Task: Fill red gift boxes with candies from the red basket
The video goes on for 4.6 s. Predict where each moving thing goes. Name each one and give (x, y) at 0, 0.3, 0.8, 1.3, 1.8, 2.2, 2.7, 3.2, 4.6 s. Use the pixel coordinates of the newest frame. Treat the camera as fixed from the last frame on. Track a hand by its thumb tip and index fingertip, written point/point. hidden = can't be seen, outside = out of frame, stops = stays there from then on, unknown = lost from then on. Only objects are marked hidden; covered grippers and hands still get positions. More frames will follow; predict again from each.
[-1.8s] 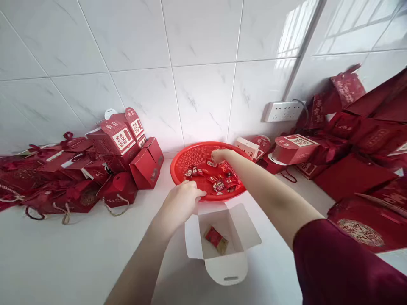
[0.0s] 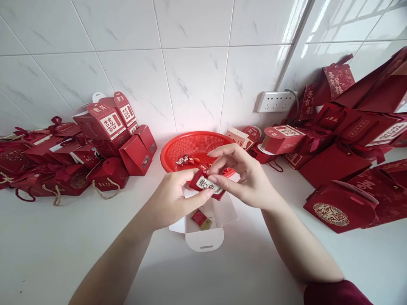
red candy packet with white label: (207, 185) (206, 186) (204, 175) (204, 175) (202, 179) (202, 179) (202, 180) (206, 194) (203, 225)
left hand: (212, 188)/(210, 190) (213, 190)/(212, 193) (204, 176)/(210, 169) (204, 176)/(211, 171) (201, 175)/(202, 179) (200, 176)/(204, 179) (200, 177)/(204, 180) (194, 175)/(196, 163) (187, 180)/(182, 183)
right hand: (212, 179)/(212, 160) (210, 175)/(207, 168) (213, 171)/(216, 174) (213, 169)/(216, 175) (205, 177)/(209, 181) (207, 174)/(210, 178) (208, 176)/(210, 179) (210, 185)/(204, 185) (206, 159)/(207, 160)

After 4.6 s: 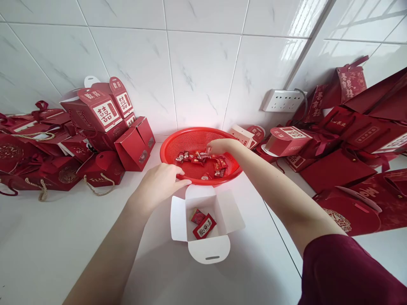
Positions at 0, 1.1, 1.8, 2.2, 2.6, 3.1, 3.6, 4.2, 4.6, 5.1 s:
red candy with gold lettering: hidden hidden hidden (211, 153) (216, 180) (211, 183) (216, 183) (207, 178) (209, 177) (220, 174)
left hand: (190, 180)/(185, 183) (188, 181)/(184, 182) (188, 180)/(183, 180) (188, 177)/(183, 175) (201, 171)/(200, 168) (218, 188)/(212, 187) (216, 178)/(211, 189) (212, 184)/(211, 173) (215, 186)/(212, 174) (218, 181)/(213, 194)

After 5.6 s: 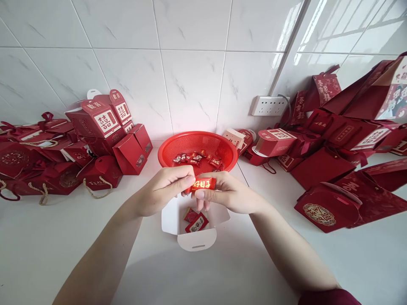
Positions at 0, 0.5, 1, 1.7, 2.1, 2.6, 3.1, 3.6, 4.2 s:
red gift box with white interior: (195, 220) (195, 220) (195, 220) (200, 227) (194, 230) (199, 228) (201, 231) stops
red candy with gold lettering: (202, 184) (208, 186) (197, 225) hidden hidden hidden hidden hidden hidden
left hand: (197, 178)/(186, 193) (191, 178)/(189, 187) (169, 191)/(173, 195) (189, 224)/(185, 220) (189, 223)/(189, 218) (190, 254)/(190, 226) (195, 241)/(192, 237) (197, 229)/(189, 227) (197, 230)/(196, 213)
right hand: (196, 197)/(196, 203) (208, 188)/(208, 196) (217, 190)/(209, 194) (208, 213)/(208, 211) (212, 213)/(198, 213) (210, 212)/(204, 193) (207, 195)/(202, 201) (208, 206)/(208, 205) (213, 219)/(209, 223)

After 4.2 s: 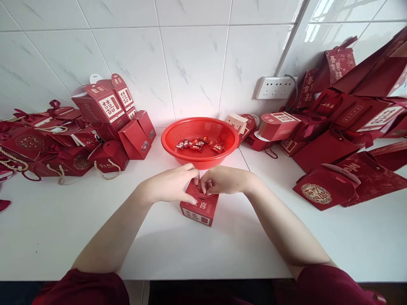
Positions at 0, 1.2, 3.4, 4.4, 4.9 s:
red gift box with white interior: (200, 205) (200, 203) (84, 140) (91, 139) (91, 137)
left hand: (196, 201)/(196, 188) (198, 199)/(207, 179) (106, 138)/(71, 132) (114, 154)/(84, 153) (116, 153)/(86, 154)
right hand: (211, 193)/(207, 197) (207, 194)/(214, 191) (218, 181)/(217, 177) (216, 182)/(215, 177) (218, 179)/(216, 173)

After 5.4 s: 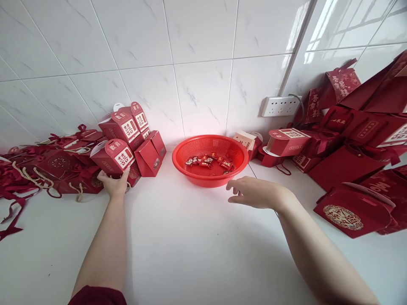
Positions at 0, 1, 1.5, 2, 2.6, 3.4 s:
red gift box with white interior: (287, 142) (288, 138) (269, 161) (249, 183) (220, 216) (216, 218)
right hand: (232, 198)/(228, 192) (270, 149)/(270, 144) (287, 136)/(274, 135) unknown

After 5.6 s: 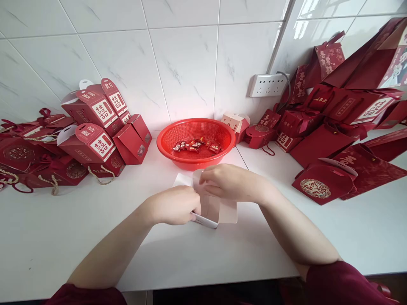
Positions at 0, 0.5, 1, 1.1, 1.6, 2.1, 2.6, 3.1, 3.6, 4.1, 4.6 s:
red gift box with white interior: (207, 205) (211, 209) (201, 197) (198, 197) stops
bunch of dark red candy packets: hidden hidden hidden hidden hidden hidden (211, 149) (200, 141) (202, 148) (207, 147) (204, 151)
left hand: (192, 216)/(183, 216) (189, 217)/(185, 216) (177, 194)/(187, 201) (176, 191)/(189, 199) (170, 167)/(176, 150) (168, 171)/(176, 150) (169, 170)/(176, 151) (184, 156)/(185, 159) (197, 169)/(193, 177) (210, 176)/(211, 182) (214, 185)/(215, 188)
right hand: (207, 187)/(206, 191) (208, 188)/(214, 187) (207, 185)/(218, 188) (207, 177)/(223, 184) (211, 144)/(213, 144) unknown

